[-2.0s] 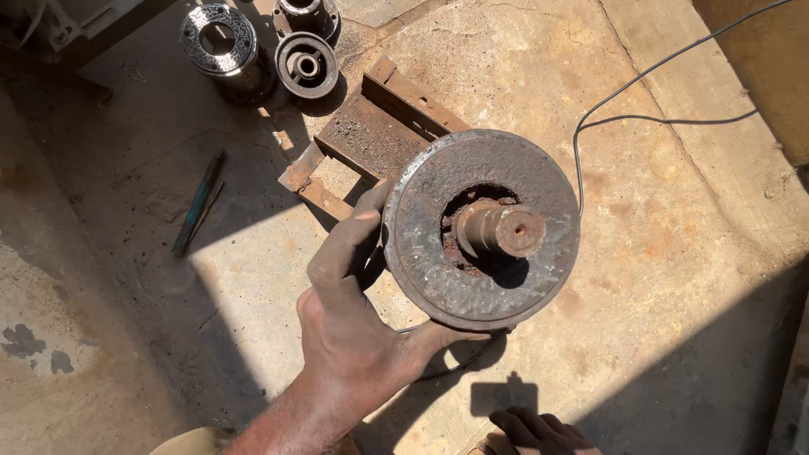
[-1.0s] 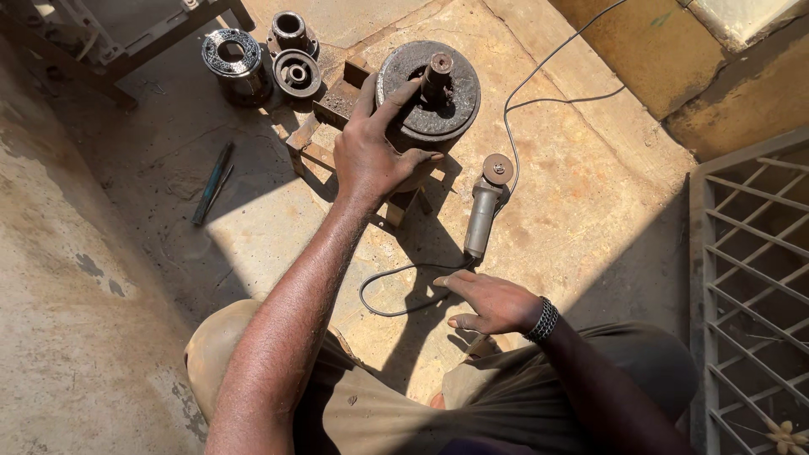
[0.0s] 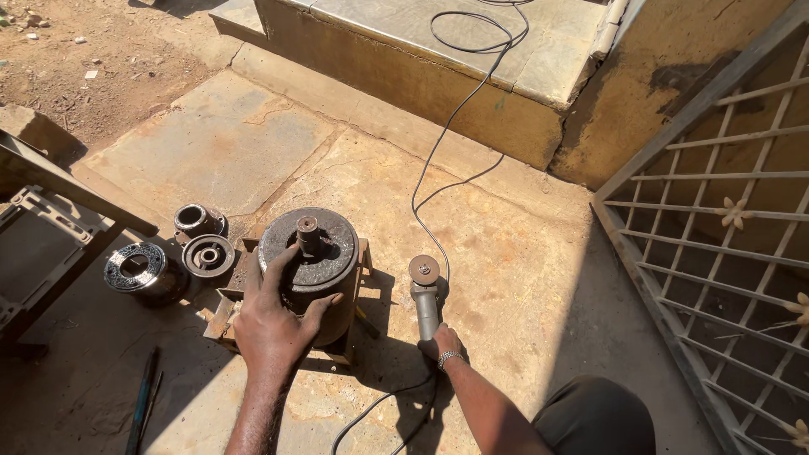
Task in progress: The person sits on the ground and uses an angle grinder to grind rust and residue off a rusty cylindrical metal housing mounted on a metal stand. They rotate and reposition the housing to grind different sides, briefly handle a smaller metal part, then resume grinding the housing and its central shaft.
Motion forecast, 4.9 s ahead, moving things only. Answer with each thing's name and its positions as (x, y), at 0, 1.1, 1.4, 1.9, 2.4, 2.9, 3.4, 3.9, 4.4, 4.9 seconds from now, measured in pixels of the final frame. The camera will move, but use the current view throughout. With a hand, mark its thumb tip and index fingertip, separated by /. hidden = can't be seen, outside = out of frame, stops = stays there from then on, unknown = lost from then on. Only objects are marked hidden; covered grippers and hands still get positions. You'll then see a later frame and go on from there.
rusty cylindrical metal housing with shaft: (311, 263) (307, 273) (304, 275) (297, 274) (299, 267) (306, 262) (300, 265) (301, 262) stops
corded angle grinder: (427, 306) (470, 180) (481, 223) (494, 223) (464, 239) (394, 271) (366, 297) (364, 291) (361, 293) (359, 285)
left hand: (339, 299)/(292, 249) (336, 305)/(289, 256) (334, 310)/(285, 259) (325, 311)/(279, 262) (325, 305)/(275, 255) (355, 294)/(255, 256) (361, 282)/(250, 258) stops
right hand: (414, 340)/(437, 326) (502, 169)/(446, 179) (516, 227)/(475, 205) (537, 209)/(485, 209) (474, 255)/(452, 235) (418, 289)/(421, 191) (408, 310)/(386, 222) (411, 311)/(389, 224) (411, 315)/(381, 231) (407, 312)/(382, 228)

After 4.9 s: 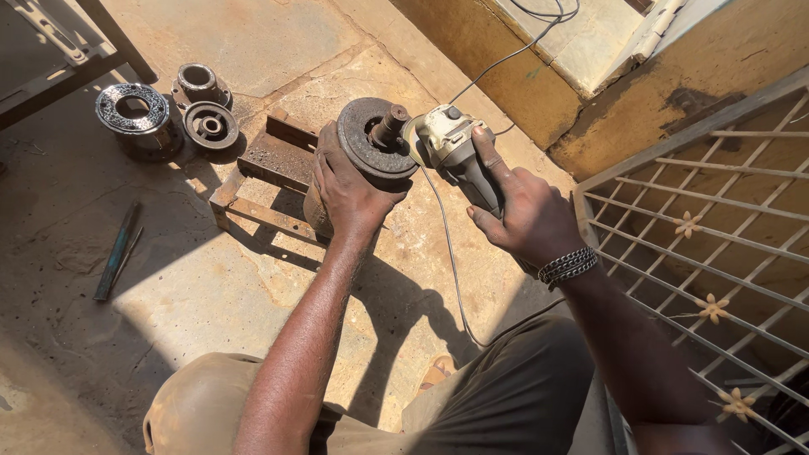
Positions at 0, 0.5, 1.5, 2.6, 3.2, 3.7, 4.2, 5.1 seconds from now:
corded angle grinder: (469, 166) (437, 114) (412, 84) (477, 157) (475, 175) (473, 166) (462, 178) (481, 147)
left hand: (410, 184)/(328, 126) (411, 181)/(329, 127) (399, 192)/(321, 142) (410, 186)/(329, 132) stops
right hand: (469, 213)/(480, 130) (449, 161)/(450, 74) (442, 102)/(412, 57) (487, 208)/(484, 118) (484, 227)/(482, 134) (481, 219)/(483, 129) (472, 227)/(472, 132) (485, 193)/(501, 112)

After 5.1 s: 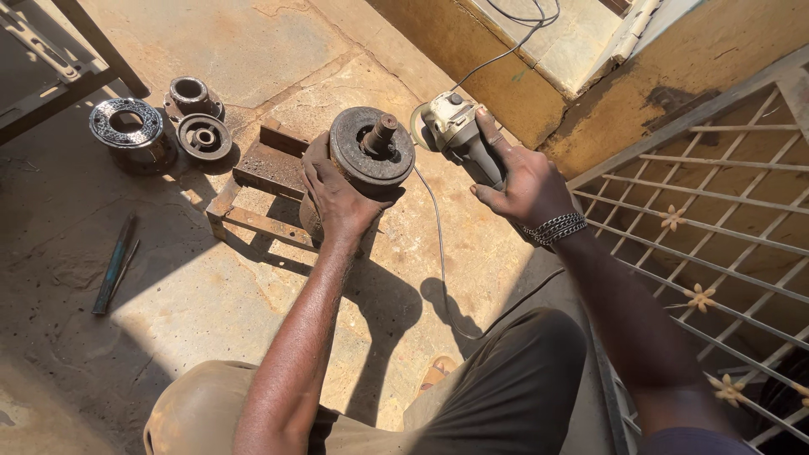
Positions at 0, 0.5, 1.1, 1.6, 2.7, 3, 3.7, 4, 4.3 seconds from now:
rusty cylindrical metal housing with shaft: (365, 157) (366, 153) (359, 156) (352, 165) (361, 160) (367, 150) (359, 170) (363, 170) (330, 166)
corded angle grinder: (471, 147) (475, 198) (484, 195) (485, 198) (476, 188) (470, 183) (496, 195) (499, 190) (492, 197)
left hand: (404, 188)/(326, 135) (398, 180)/(360, 130) (388, 184)/(354, 118) (349, 188)/(356, 116) (396, 189)/(355, 133) (401, 178)/(364, 123) (345, 196)/(358, 124) (407, 190)/(353, 147) (368, 171)/(307, 141)
right hand: (477, 192)/(489, 112) (463, 221)/(494, 164) (473, 221)/(509, 162) (472, 224)/(508, 164) (465, 213)/(495, 155) (459, 207)/(492, 150) (481, 219)/(521, 165) (485, 212)/(528, 159) (478, 223)/(518, 166)

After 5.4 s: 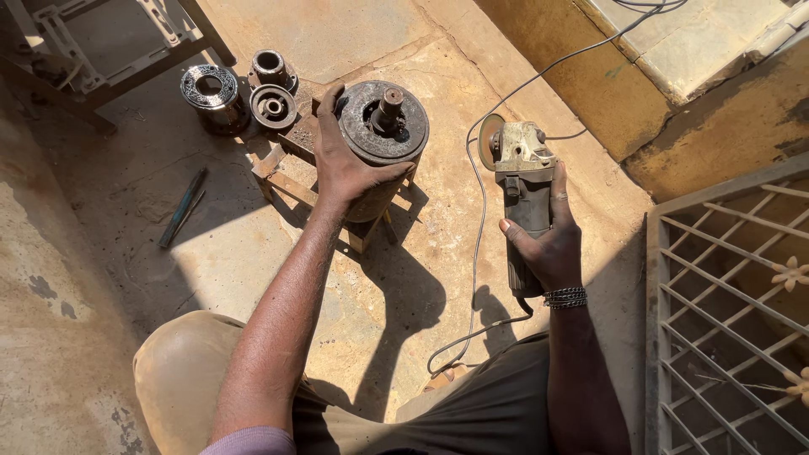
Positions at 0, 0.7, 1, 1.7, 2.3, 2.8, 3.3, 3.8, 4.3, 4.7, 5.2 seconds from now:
rusty cylindrical metal housing with shaft: (380, 139) (377, 143) (382, 141) (378, 158) (373, 162) (378, 150) (388, 137) (386, 133) (390, 132) (390, 132) (383, 126)
corded angle grinder: (526, 196) (461, 145) (447, 106) (436, 96) (451, 106) (476, 135) (476, 123) (474, 146) (473, 152) (467, 152) (424, 159)
left hand: (412, 162)/(335, 84) (412, 184)/(331, 97) (414, 183)/(331, 99) (407, 201)/(334, 126) (402, 205)/(328, 130) (409, 193)/(337, 124) (418, 176)/(346, 110) (419, 177)/(351, 96) (425, 172)/(357, 91) (425, 173)/(358, 91) (422, 152)/(357, 91)
right hand: (503, 223)/(563, 161) (468, 196)/(467, 100) (460, 158)/(451, 70) (465, 141)/(431, 64) (477, 148)/(447, 77) (498, 185)/(480, 106) (495, 180)/(484, 94) (485, 197)/(477, 112) (480, 212)/(482, 117) (474, 211)/(480, 110) (444, 220)/(436, 106)

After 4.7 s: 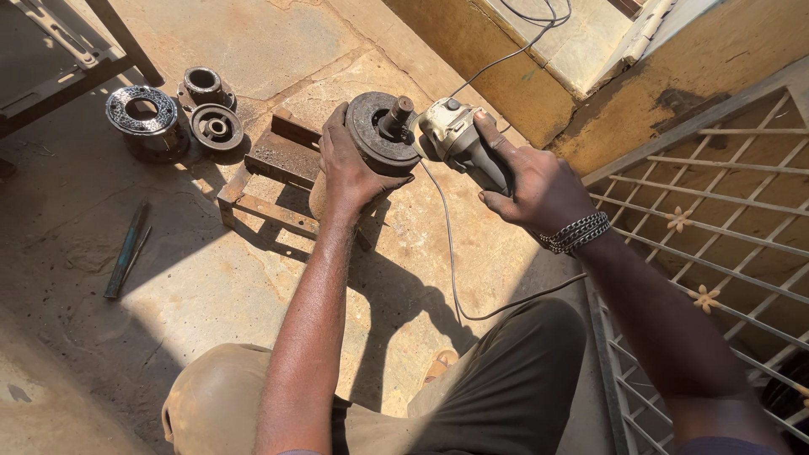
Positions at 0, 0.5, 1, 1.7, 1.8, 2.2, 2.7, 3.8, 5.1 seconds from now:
rusty cylindrical metal housing with shaft: (377, 140) (368, 136) (366, 134) (373, 139) (373, 141) (372, 143) (372, 146) (370, 149) (378, 166)
corded angle grinder: (471, 150) (444, 160) (441, 155) (473, 158) (486, 158) (480, 152) (472, 140) (488, 163) (392, 86)
left hand: (413, 176)/(341, 104) (407, 157)/(339, 104) (412, 168)/(339, 103) (406, 175)/(337, 108) (404, 180)/(336, 109) (402, 180)/(334, 110) (400, 182)/(330, 110) (398, 184)/(327, 117) (401, 206)/(329, 142)
right hand: (481, 201)/(482, 114) (467, 211)/(453, 112) (461, 204)/(444, 102) (487, 203)/(464, 107) (496, 200)/(481, 107) (485, 197)/(479, 105) (480, 181)/(482, 100) (488, 210)/(496, 124) (415, 115)/(391, 49)

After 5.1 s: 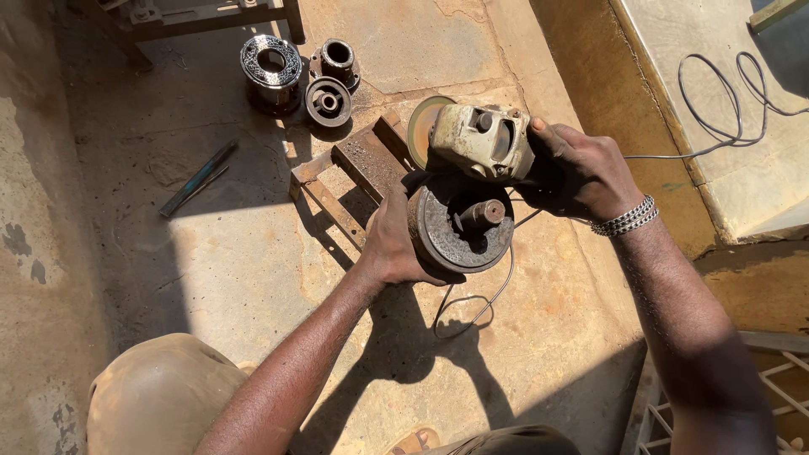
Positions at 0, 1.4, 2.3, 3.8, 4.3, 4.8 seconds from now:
rusty cylindrical metal housing with shaft: (455, 224) (461, 201) (466, 192) (463, 208) (452, 215) (470, 201)
corded angle grinder: (512, 152) (590, 312) (536, 330) (504, 241) (502, 293) (605, 362)
left hand: (458, 276)/(417, 175) (471, 255)/(435, 154) (483, 254)/(449, 151) (499, 257)/(464, 162) (490, 227)/(461, 156) (470, 256)/(442, 157)
right hand: (522, 190)/(531, 115) (577, 376)/(633, 263) (522, 386)/(568, 258) (480, 249)/(531, 163) (488, 344)/(545, 224) (577, 401)/(648, 303)

